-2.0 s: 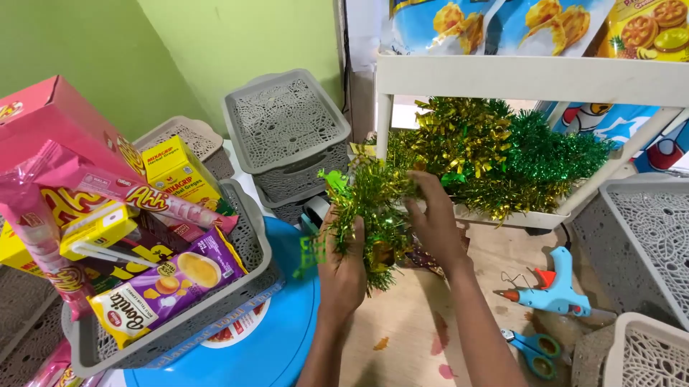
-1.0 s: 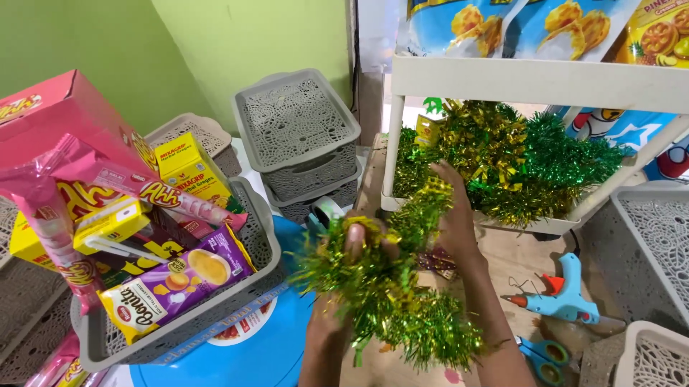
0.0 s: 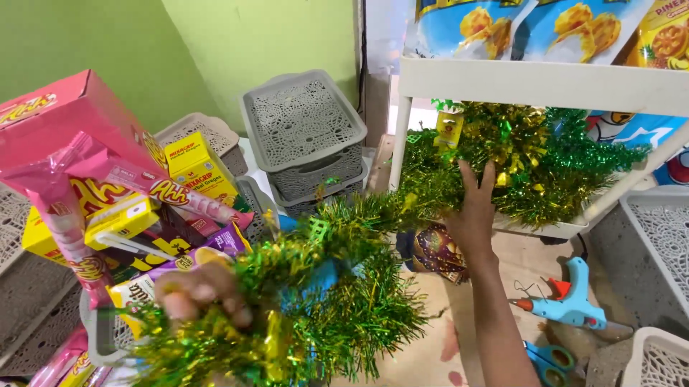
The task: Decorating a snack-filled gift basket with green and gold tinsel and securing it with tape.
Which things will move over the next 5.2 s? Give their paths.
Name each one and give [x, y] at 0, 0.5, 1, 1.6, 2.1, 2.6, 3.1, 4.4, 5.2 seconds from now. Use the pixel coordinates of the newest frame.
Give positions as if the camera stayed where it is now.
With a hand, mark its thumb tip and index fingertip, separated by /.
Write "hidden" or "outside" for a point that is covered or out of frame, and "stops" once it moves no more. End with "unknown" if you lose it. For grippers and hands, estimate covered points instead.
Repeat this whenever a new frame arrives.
fine green-gold tinsel garland: [301, 290] [346, 300] [449, 240] [433, 230] [432, 237] [434, 216] [433, 238] [490, 174] [413, 182]
wide-strip gold tinsel garland with green ornaments: [506, 138] [506, 138] [506, 138] [491, 131] [507, 159] [346, 238] [320, 266] [223, 290] [158, 278]
left hand: [216, 365]/[209, 295] [283, 301]/[307, 271] [464, 220]/[468, 162] [475, 173]/[447, 159] [475, 196]/[436, 168] [384, 276]/[372, 229] [317, 277]/[324, 271] [205, 315]/[198, 296] [158, 315]/[140, 303]
right hand: [446, 212]/[460, 161] [457, 206]/[450, 170] [502, 145]/[513, 122] [532, 119]/[543, 106] [573, 187]/[558, 169] [436, 232]/[460, 174] [436, 267]/[437, 250] [454, 169]/[471, 140] [241, 239]/[225, 227]

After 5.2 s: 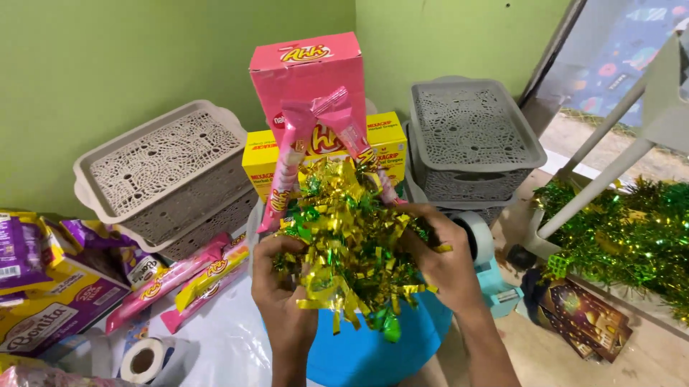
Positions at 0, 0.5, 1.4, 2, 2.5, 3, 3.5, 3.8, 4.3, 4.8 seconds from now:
wide-strip gold tinsel garland with green ornaments: [350, 242] [335, 258] [388, 285] [335, 283] [305, 277] [320, 268] [353, 307] [348, 320] [343, 323] [338, 330]
left hand: [309, 267]/[299, 251] [234, 266]/[173, 271] [274, 328]/[276, 281] [252, 289]/[252, 263] [262, 296]/[250, 259] [270, 327]/[273, 276] [343, 322]/[330, 294] [333, 317]/[326, 313] [324, 309]/[316, 308] [327, 300]/[324, 300]
right hand: [400, 229]/[387, 212] [453, 211]/[465, 186] [522, 199]/[542, 189] [451, 264]/[458, 216] [343, 290]/[342, 268] [375, 275]/[371, 285] [375, 287]/[377, 272] [385, 292]/[371, 267] [356, 314]/[343, 276] [341, 311]/[355, 290]

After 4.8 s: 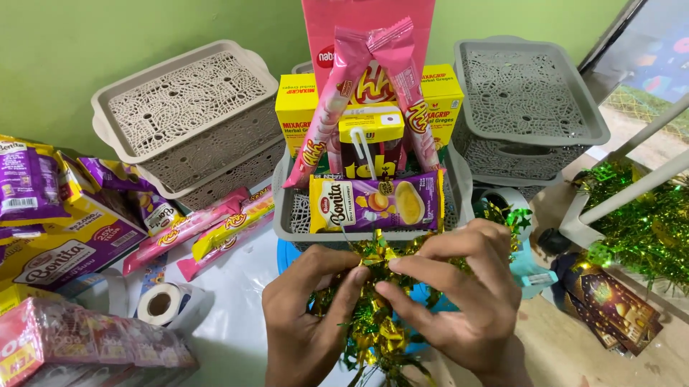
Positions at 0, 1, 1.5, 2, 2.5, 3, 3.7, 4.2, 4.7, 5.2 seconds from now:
wide-strip gold tinsel garland with green ornaments: [375, 301] [377, 284] [384, 296] [378, 298] [376, 275] [377, 244] [397, 241] [385, 230] [293, 241] [302, 295]
left hand: [364, 268]/[360, 267] [348, 250]/[357, 250] [349, 253]/[359, 260] [350, 250]/[362, 259] [348, 258]/[350, 246] [358, 293]/[362, 265] [402, 293]/[354, 199] [307, 235]/[304, 208] [175, 246]/[134, 237] [188, 212]/[183, 204]
right hand: [378, 281]/[397, 260] [373, 280]/[386, 249] [389, 255]/[373, 257] [385, 256]/[388, 237] [404, 233]/[407, 242] [419, 232]/[411, 241] [456, 259]/[458, 220] [479, 209]/[469, 194] [391, 301]/[394, 203] [448, 314]/[458, 279]

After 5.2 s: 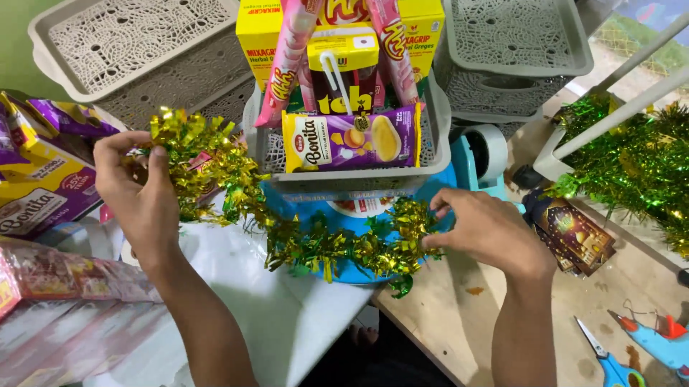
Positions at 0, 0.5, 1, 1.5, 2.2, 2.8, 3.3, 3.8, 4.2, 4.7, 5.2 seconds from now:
wide-strip gold tinsel garland with green ornaments: [282, 231] [301, 236] [294, 226] [325, 224] [323, 228] [320, 229] [316, 231] [316, 230] [318, 231] [326, 242] [315, 241]
piece of clear tape: hidden hidden hidden hidden [502, 198] [503, 212] [504, 221] [506, 224] [500, 229] [537, 246] [504, 183]
left hand: [156, 151]/[148, 143] [197, 190]/[185, 164] [413, 227]/[428, 202] [475, 211]/[475, 188] [504, 238]/[494, 158] [499, 225]/[503, 150] [496, 226]/[501, 154] [495, 225]/[501, 154] [496, 224]/[506, 156] [451, 219]/[479, 162] [400, 181]/[400, 169]
right hand: [423, 245]/[433, 213] [417, 220]/[429, 221] [454, 204]/[455, 200] [511, 201]/[508, 200] [510, 198]/[537, 174] [513, 208]/[539, 208] [511, 221]/[531, 226] [514, 221]/[531, 224] [507, 226]/[526, 230] [544, 252]/[555, 245] [503, 186]/[523, 160]

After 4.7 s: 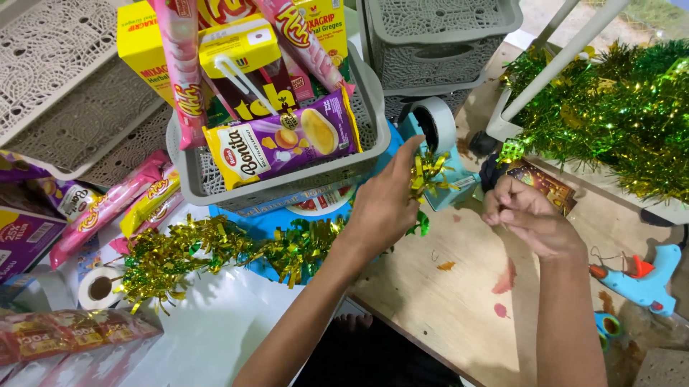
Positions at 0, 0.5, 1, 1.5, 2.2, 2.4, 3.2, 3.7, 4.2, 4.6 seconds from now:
wide-strip gold tinsel garland with green ornaments: [280, 247] [251, 255] [272, 243] [281, 240] [276, 241] [228, 249] stops
piece of clear tape: [493, 212] [433, 160] [381, 127] [370, 127] [358, 151] [347, 165] [391, 186] [380, 195] [376, 193] [374, 188]
left hand: [403, 201]/[421, 138] [331, 175]/[328, 163] [305, 165]/[292, 168] [308, 169]/[292, 176] [319, 229]/[268, 176] [340, 205]/[326, 159] [342, 200]/[354, 194] [346, 214]/[366, 196] [352, 221]/[375, 196] [343, 232]/[372, 196]
right hand: [500, 217]/[510, 208] [433, 164]/[447, 134] [389, 172]/[385, 123] [357, 209]/[367, 121] [355, 172]/[352, 168] [345, 180]/[341, 180] [392, 199]/[409, 151] [377, 205]/[390, 161] [375, 195]/[380, 160] [373, 190]/[386, 143]

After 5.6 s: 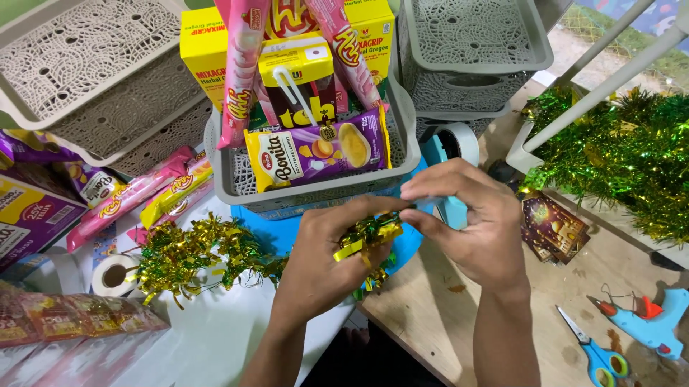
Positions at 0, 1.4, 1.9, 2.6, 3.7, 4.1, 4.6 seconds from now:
wide-strip gold tinsel garland with green ornaments: [262, 260] [286, 262] [290, 256] [290, 248] [275, 236] [286, 239] [276, 239]
left hand: [386, 241]/[407, 212] [251, 217]/[248, 193] [207, 190]/[210, 178] [233, 160]/[209, 152] [312, 187]/[245, 158] [274, 175]/[235, 133] [258, 171]/[236, 122]
right hand: [402, 211]/[406, 197] [414, 197]/[410, 159] [445, 197]/[444, 156] [434, 185]/[431, 150] [414, 205]/[407, 169] [409, 183]/[411, 163] [400, 182]/[401, 162]

